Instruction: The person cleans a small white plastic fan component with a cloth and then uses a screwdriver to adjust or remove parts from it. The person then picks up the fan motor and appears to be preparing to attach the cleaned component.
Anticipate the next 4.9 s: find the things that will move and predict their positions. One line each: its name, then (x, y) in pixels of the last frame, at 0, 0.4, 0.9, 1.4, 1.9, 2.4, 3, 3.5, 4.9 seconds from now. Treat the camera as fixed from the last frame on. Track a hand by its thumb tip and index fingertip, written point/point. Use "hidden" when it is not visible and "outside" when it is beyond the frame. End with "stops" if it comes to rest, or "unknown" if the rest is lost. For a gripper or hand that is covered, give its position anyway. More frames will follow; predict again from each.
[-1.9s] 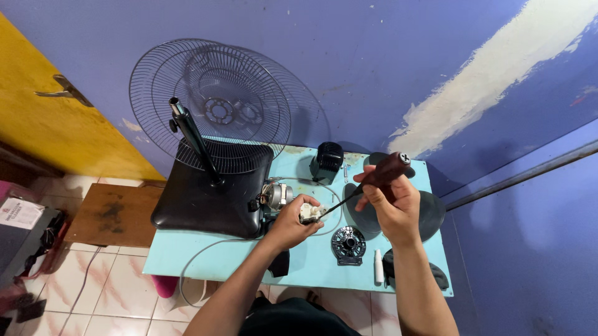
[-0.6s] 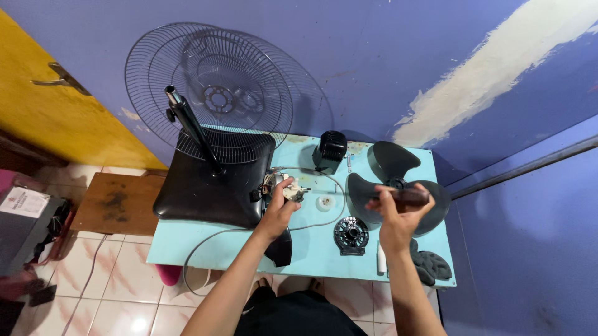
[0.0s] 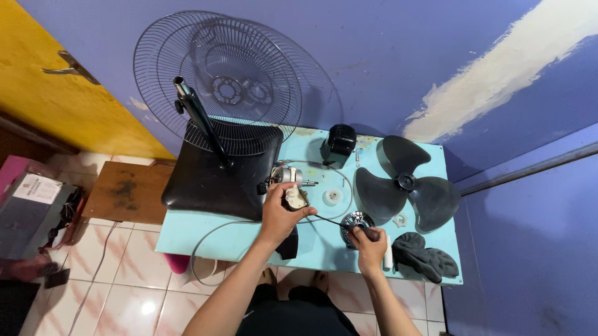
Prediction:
screwdriver with dark red handle: (353, 229) (333, 233) (324, 230) (314, 226) stops
small white plastic fan gearbox: (295, 198) (293, 195) (280, 187) (288, 189) (297, 195) (325, 207) (295, 189) (249, 191) (245, 187)
left hand: (316, 210)/(295, 186) (305, 203)/(302, 184) (291, 196)/(287, 180) (293, 198)/(290, 181) (301, 211)/(294, 179) (314, 223)/(313, 204) (316, 203)/(291, 183) (262, 189)/(252, 182) (255, 188)/(252, 180)
right hand: (358, 228)/(368, 228) (337, 240)/(345, 238) (331, 244)/(335, 239) (304, 219)/(311, 206) (311, 205)/(320, 191) (320, 217)/(329, 195) (309, 211)/(310, 196) (294, 203)/(306, 195) (289, 186)/(312, 190)

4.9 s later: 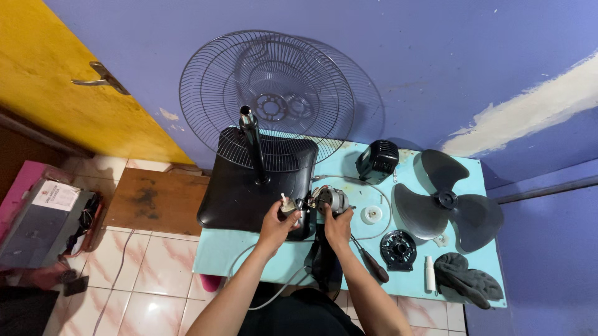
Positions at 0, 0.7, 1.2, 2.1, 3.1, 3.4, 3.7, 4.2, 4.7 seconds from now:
small white plastic fan gearbox: (288, 207) (310, 201) (321, 199) (340, 211) (368, 210) (367, 212) (365, 210) (367, 213) (355, 216)
metal fan motor with black neck and cord: (332, 200) (354, 200) (361, 201) (366, 206) (366, 200) (366, 204) (365, 204) (368, 210) (358, 213)
left hand: (300, 210)/(292, 199) (311, 207)/(309, 193) (327, 212)/(319, 195) (354, 229)/(329, 205) (353, 227)/(326, 181) (364, 233)/(346, 183) (368, 229)/(354, 186) (369, 227)/(345, 188) (364, 233)/(344, 194)
right hand: (327, 203)/(348, 207) (336, 211)/(368, 201) (340, 213)/(373, 200) (353, 220)/(371, 203) (373, 212)/(358, 205) (373, 211)/(355, 207) (373, 211)/(356, 200) (373, 214)/(352, 205) (365, 217)/(349, 207)

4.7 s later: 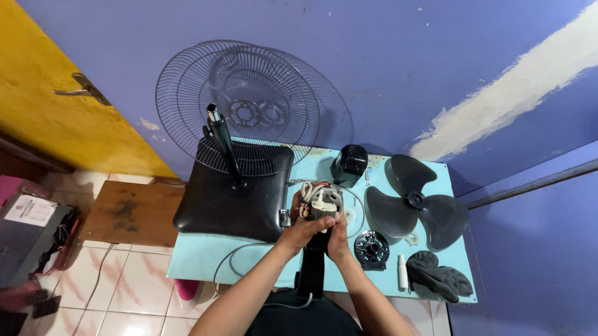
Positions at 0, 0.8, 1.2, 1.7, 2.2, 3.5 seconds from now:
small white plastic fan gearbox: (323, 207) (316, 209) (315, 208) (314, 203) stops
metal fan motor with black neck and cord: (321, 201) (311, 205) (311, 205) (309, 202) stops
left hand: (331, 221)/(314, 188) (324, 215)/(311, 196) (322, 213)/(312, 198) (320, 206)/(313, 196) (321, 206)/(315, 198) (316, 203)/(309, 199)
right hand: (337, 212)/(323, 203) (326, 215)/(318, 204) (322, 215)/(318, 204) (320, 211)/(317, 205) (323, 211)/(321, 203) (348, 217)/(349, 205)

